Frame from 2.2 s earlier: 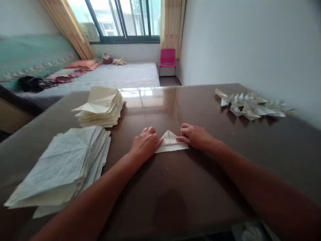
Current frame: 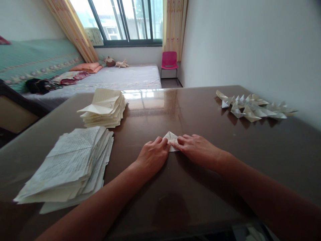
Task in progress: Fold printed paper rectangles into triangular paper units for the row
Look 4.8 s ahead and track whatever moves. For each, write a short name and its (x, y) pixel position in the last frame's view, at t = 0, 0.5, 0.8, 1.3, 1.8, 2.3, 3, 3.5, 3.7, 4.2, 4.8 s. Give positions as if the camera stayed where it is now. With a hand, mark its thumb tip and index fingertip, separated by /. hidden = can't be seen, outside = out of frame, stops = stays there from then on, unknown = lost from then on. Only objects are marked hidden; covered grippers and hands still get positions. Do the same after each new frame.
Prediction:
left hand: (166, 151)/(170, 146) (160, 151)/(161, 150) (158, 151)/(158, 152) (158, 151)/(158, 152) (162, 149)/(164, 147) (161, 147)/(162, 147) (165, 144)/(166, 144) (167, 141)/(168, 139) (173, 142)/(171, 134) (154, 140)/(164, 131) (170, 151)/(172, 150)
right hand: (181, 151)/(173, 145) (190, 148)/(188, 150) (189, 147)/(188, 150) (186, 145)/(187, 145) (185, 142)/(187, 143) (181, 142)/(186, 141) (176, 140)/(180, 140) (181, 136)/(180, 134) (178, 131)/(172, 128) (179, 136)/(175, 128) (179, 135)/(173, 133)

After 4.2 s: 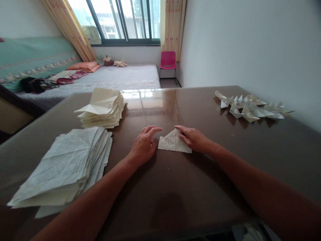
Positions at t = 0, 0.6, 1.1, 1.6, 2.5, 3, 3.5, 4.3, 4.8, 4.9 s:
folded printed paper triangle: (174, 142) (176, 144) (171, 142) (171, 143) (174, 142) (175, 142) (178, 148) (179, 146) (178, 143) (178, 143)
left hand: (154, 141)/(164, 131) (170, 152)/(172, 150) (165, 150)/(165, 153) (162, 143)/(157, 149) (169, 150)/(175, 144) (168, 149)/(176, 141) (172, 150)/(176, 141) (184, 166)/(185, 150) (176, 154)/(175, 153) (176, 154)/(176, 154)
right hand: (179, 136)/(174, 128) (178, 135)/(173, 133) (181, 145)/(179, 146) (182, 142)/(182, 142) (183, 143)/(184, 141) (187, 145)/(183, 142) (191, 149)/(188, 152) (188, 147)/(188, 146) (188, 137)/(189, 141) (186, 136)/(190, 144)

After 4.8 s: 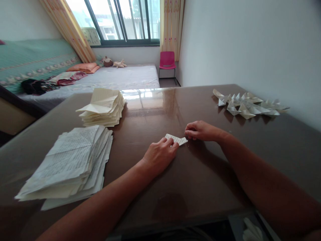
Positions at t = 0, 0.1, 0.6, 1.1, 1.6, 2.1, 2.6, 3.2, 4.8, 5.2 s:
folded printed paper triangle: (176, 140) (176, 140) (178, 143) (178, 143) (179, 144) (178, 144) (167, 148) (167, 148) (168, 147) (170, 147)
left hand: (174, 150)/(174, 149) (175, 150)/(174, 150) (180, 153)/(179, 147) (182, 153)/(183, 145) (183, 153)/(185, 143) (183, 154)/(184, 144) (153, 139)/(152, 140) (157, 149)/(156, 149) (157, 166)/(159, 161) (164, 160)/(162, 158)
right hand: (185, 134)/(187, 138) (184, 132)/(188, 140) (186, 143)/(185, 142) (185, 144)/(185, 145) (196, 143)/(185, 144) (201, 149)/(195, 151) (176, 148)/(175, 149) (177, 148)/(176, 149) (182, 163)/(177, 150) (188, 155)/(177, 148)

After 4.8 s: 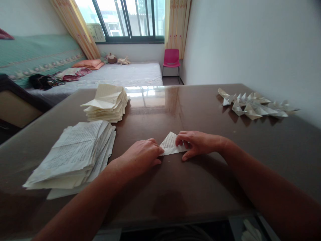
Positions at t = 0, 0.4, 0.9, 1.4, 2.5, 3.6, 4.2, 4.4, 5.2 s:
folded printed paper triangle: (171, 145) (173, 144) (174, 143) (172, 141) stops
left hand: (159, 163)/(161, 158) (166, 157)/(164, 155) (163, 154)/(165, 154) (166, 147)/(164, 150) (164, 141)/(164, 141) (172, 150)/(180, 144) (174, 151)/(180, 144) (173, 152)/(179, 144) (163, 151)/(165, 149)
right hand: (184, 161)/(179, 148) (190, 154)/(179, 146) (185, 155)/(180, 143) (183, 144)/(183, 145) (182, 140)/(180, 141) (182, 138)/(181, 140) (182, 142)/(181, 140) (185, 141)/(182, 140) (186, 140)/(179, 139)

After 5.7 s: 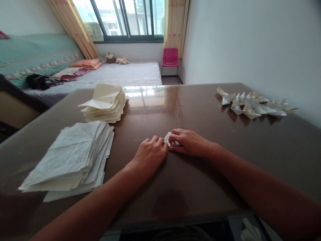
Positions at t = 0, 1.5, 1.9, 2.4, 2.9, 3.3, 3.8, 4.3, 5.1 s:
left hand: (163, 150)/(164, 149) (165, 142)/(171, 137) (170, 142)/(177, 134) (170, 142)/(178, 135) (171, 141)/(179, 133) (172, 141)/(179, 134) (161, 139)/(169, 136) (159, 148)/(154, 145) (153, 147)/(153, 146)
right hand: (172, 149)/(172, 145) (171, 137)/(176, 136) (179, 134)/(181, 134) (181, 135)/(181, 137) (188, 136)/(182, 138) (188, 138)/(178, 137) (182, 138)/(175, 137) (181, 138)/(179, 138) (178, 134)/(180, 136)

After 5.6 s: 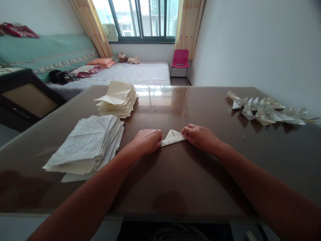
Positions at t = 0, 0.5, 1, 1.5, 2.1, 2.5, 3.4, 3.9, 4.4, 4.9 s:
left hand: (161, 142)/(159, 142) (162, 144)/(160, 144) (160, 146)/(159, 146) (158, 141)/(157, 142) (160, 146)/(159, 147) (162, 145)/(159, 144) (165, 147)/(162, 145) (163, 145)/(169, 140) (161, 146)/(172, 142) (162, 144)/(171, 139)

